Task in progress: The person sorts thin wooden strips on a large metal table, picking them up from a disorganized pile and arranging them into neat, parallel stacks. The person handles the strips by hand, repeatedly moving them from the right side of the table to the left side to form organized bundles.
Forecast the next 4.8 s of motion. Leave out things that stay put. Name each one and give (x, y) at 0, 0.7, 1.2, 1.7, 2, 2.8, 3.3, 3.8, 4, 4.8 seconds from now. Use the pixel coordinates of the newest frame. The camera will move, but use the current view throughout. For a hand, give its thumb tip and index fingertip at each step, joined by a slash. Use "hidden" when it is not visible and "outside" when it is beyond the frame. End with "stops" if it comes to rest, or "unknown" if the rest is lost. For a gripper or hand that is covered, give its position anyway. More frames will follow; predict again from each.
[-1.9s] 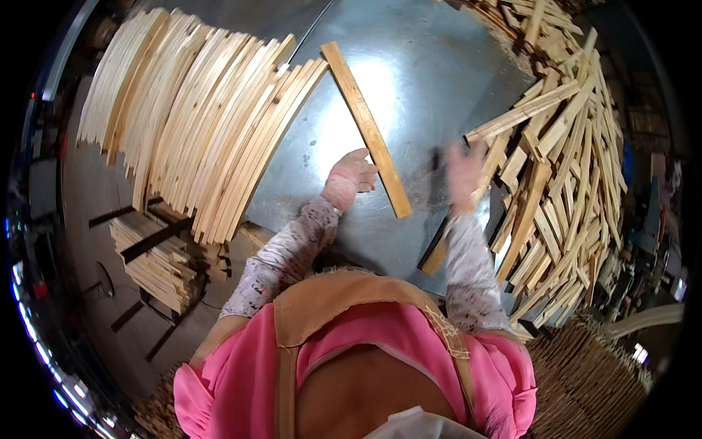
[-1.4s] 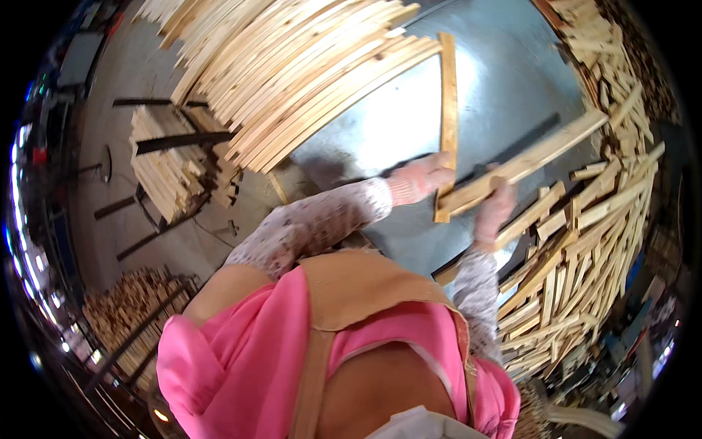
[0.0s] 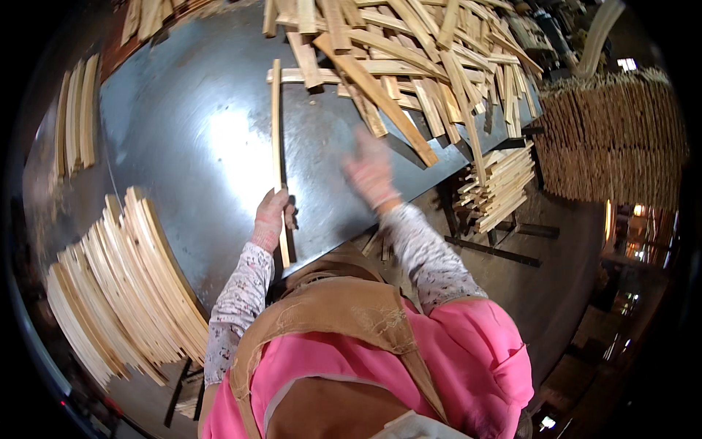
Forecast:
pale wooden strip: (278, 162) (308, 126) (312, 109) (179, 260) (174, 250) hidden hidden hidden hidden hidden
golden wooden strip: (378, 99) (313, 132) (311, 107) hidden hidden hidden hidden hidden hidden hidden
flat pale wooden strip: hidden (456, 96) (288, 126) (343, 99) outside hidden hidden hidden hidden hidden
small bunch of wooden strips: hidden hidden hidden hidden outside (268, 42) (207, 188) (204, 223) (188, 230) (183, 241)
thin pale wooden strip: hidden hidden hidden hidden hidden hidden (203, 128) (192, 221) (176, 239) (173, 265)
golden wooden strip: hidden hidden hidden hidden hidden hidden (222, 122) (222, 122) (222, 122) (222, 176)
left hand: (284, 188)/(290, 192) (297, 163)/(308, 166) (307, 162)/(284, 151) (212, 297)/(180, 294) (217, 173)/(187, 162) (296, 78)/(297, 76) (240, 206)/(229, 209) (227, 245)/(208, 241) (225, 263)/(199, 257) (205, 275)/(191, 266)
right hand: (344, 156)/(354, 133) (463, 134)/(476, 126) (356, 112)/(348, 99) (408, 125)/(402, 104) (343, 4)/outside (287, 69)/(294, 41) (276, 181)/(275, 152) (250, 244)/(252, 201) (238, 280)/(237, 261) (240, 226)/(242, 195)

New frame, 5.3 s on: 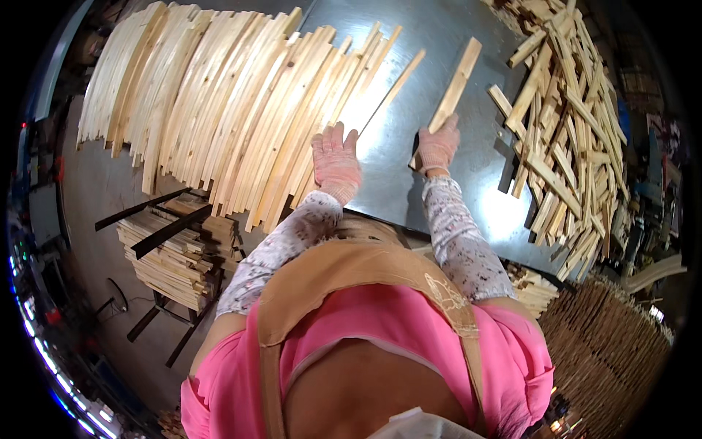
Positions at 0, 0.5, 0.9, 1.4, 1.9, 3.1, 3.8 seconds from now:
golden wooden strip: (371, 121) (351, 121) hidden hidden hidden hidden hidden
knotted wooden strip: (448, 103) (360, 131) (358, 128) (356, 129) (356, 129) hidden hidden
flat tan wooden strip: hidden hidden (347, 109) (344, 104) (176, 81) (154, 294) (162, 275)
left hand: (344, 155)/(336, 131) (306, 169)/(284, 145) (333, 160)/(322, 141) (318, 113)/(317, 95) (171, 116)/(154, 107) (173, 291)/(173, 305) (179, 276)/(179, 290)
right hand: (423, 128)/(449, 118) (368, 93)/(388, 70) (369, 34)/(391, 28) (328, 97)/(330, 108) (361, 145)/(373, 125) (298, 145)/(316, 137) (300, 142)/(315, 144)

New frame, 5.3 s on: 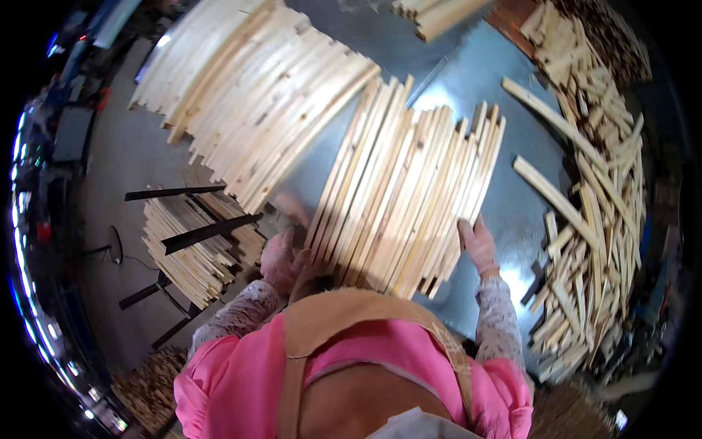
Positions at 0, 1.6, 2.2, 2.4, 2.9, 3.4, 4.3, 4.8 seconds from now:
wide bundle of wooden strips: (400, 189) (433, 225) (401, 204) (405, 198) (405, 198) (413, 206) stops
tan wooden strip: hidden hidden hidden hidden (353, 176) (421, 194) (510, 266) hidden
left hand: (311, 250)/(299, 233) (347, 150)/(361, 118) (346, 188)/(334, 164) (349, 200)/(327, 167) (342, 185)/(345, 181) (345, 195)/(331, 165) (353, 200)/(340, 170) (351, 201)/(337, 172)
right hand: (463, 217)/(472, 208) (504, 257)/(519, 236) (465, 221)/(475, 213) (423, 117)/(431, 103) (386, 110)/(400, 99) (461, 129)/(476, 118) (524, 229)/(532, 227) (472, 148)/(476, 138)

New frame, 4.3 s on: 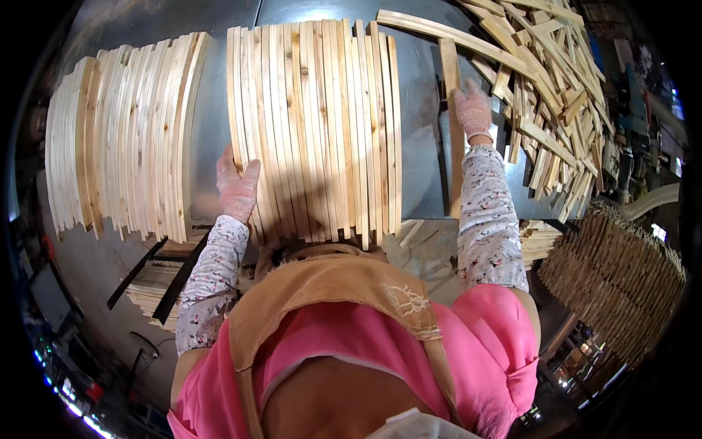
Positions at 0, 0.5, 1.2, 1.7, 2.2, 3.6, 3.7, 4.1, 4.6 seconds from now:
wide bundle of wooden strips: (316, 132) (312, 132) (310, 136) (309, 130) (317, 123) (230, 113) (174, 126) (130, 149) (121, 141)
left hand: (257, 162)/(231, 145) (257, 165)/(229, 148) (258, 161)/(236, 144) (259, 162)/(236, 144) (258, 164)/(233, 147) (197, 124)/(177, 92) (145, 131)/(131, 98) (100, 142)/(91, 134) (95, 178)/(84, 163)
right hand: (450, 87)/(458, 81) (343, 40)/(342, 28) (340, 34)/(342, 19) (361, 132)/(360, 123) outside (321, 99)/(334, 67) (260, 95)/(273, 64) (177, 156)/(198, 117) (184, 146)/(173, 126)

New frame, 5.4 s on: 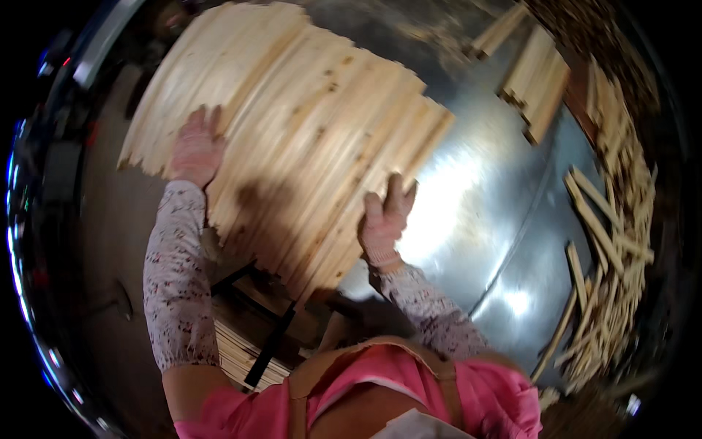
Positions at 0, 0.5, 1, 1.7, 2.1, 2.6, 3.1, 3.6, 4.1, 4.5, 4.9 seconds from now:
wide bundle of wooden strips: (324, 165) (293, 136) stops
tan wooden strip: (557, 331) (557, 331) (556, 304) (524, 289) (521, 275) hidden hidden hidden hidden hidden hidden
curved wooden strip: hidden hidden hidden (529, 270) (523, 259) (511, 244) (504, 268) (426, 217) (373, 189) (390, 224) hidden
knotted pale wooden strip: (577, 274) (577, 274) (577, 274) (577, 274) (577, 274) (577, 274) (561, 296) (535, 306) (532, 312) (501, 305) (598, 255)
left hand: (220, 139)/(216, 108) (232, 150)/(219, 116) (448, 308)/(451, 286) (496, 282)/(489, 275) (491, 261)/(485, 252) (497, 310)/(498, 285) (480, 299)/(478, 284) (397, 260)/(389, 248) (352, 234)/(343, 208) (433, 311)/(421, 297) (550, 255)/(542, 246)
right hand: (366, 199)/(386, 180) (408, 214)/(427, 193) (531, 310)/(543, 304) (525, 279)/(538, 258) (489, 310)/(484, 297) (578, 219)/(589, 206) (543, 289)/(551, 272) (519, 292)/(516, 281) (510, 332)/(504, 325) (553, 267)/(561, 247) (563, 253)/(576, 236)

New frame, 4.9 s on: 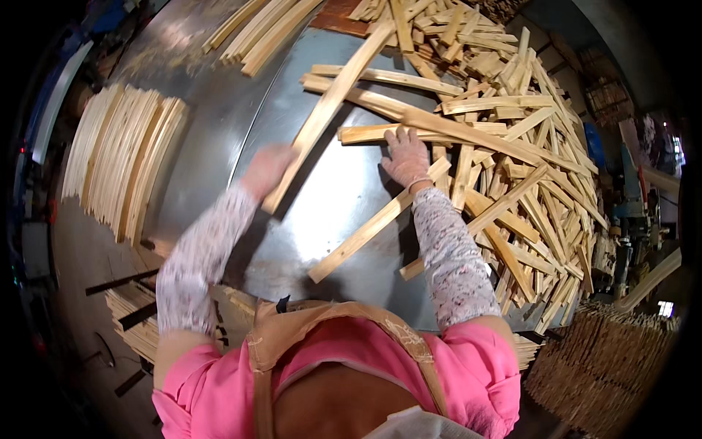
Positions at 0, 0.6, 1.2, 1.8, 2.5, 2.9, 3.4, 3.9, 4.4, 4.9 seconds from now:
pair of wooden strips: (378, 103) (371, 119) (274, 187) (273, 173) (251, 164) (252, 195) (231, 213) (212, 200) (151, 193) (156, 186)
long curved wooden strip: (389, 78) (389, 78) (365, 87) (403, 31) hidden hidden hidden hidden hidden hidden
curved tan wooden strip: (411, 134) (417, 136) (390, 147) (390, 147) (365, 140) (274, 190) (252, 199) (239, 187) (173, 184) hidden
long curved wooden strip: hidden hidden hidden hidden (341, 125) (388, 165) (464, 213) stops
left hand: (294, 153)/(295, 153) (332, 120)/(337, 106) (232, 237)/(224, 226) (236, 229)/(225, 214) (253, 191)/(261, 193) (264, 220)/(272, 210) (244, 234)/(241, 211) (235, 257)/(219, 226) (166, 236)/(158, 220) (217, 220)/(208, 196)
right hand: (386, 157)/(391, 131) (424, 139)/(416, 126) (395, 85)/(390, 79) (418, 41)/(419, 38) (360, 141)/(359, 152) (342, 164)/(352, 147) (256, 222)/(258, 215) (237, 209)/(241, 216) (155, 209)/(166, 214) (336, 175)/(340, 166)

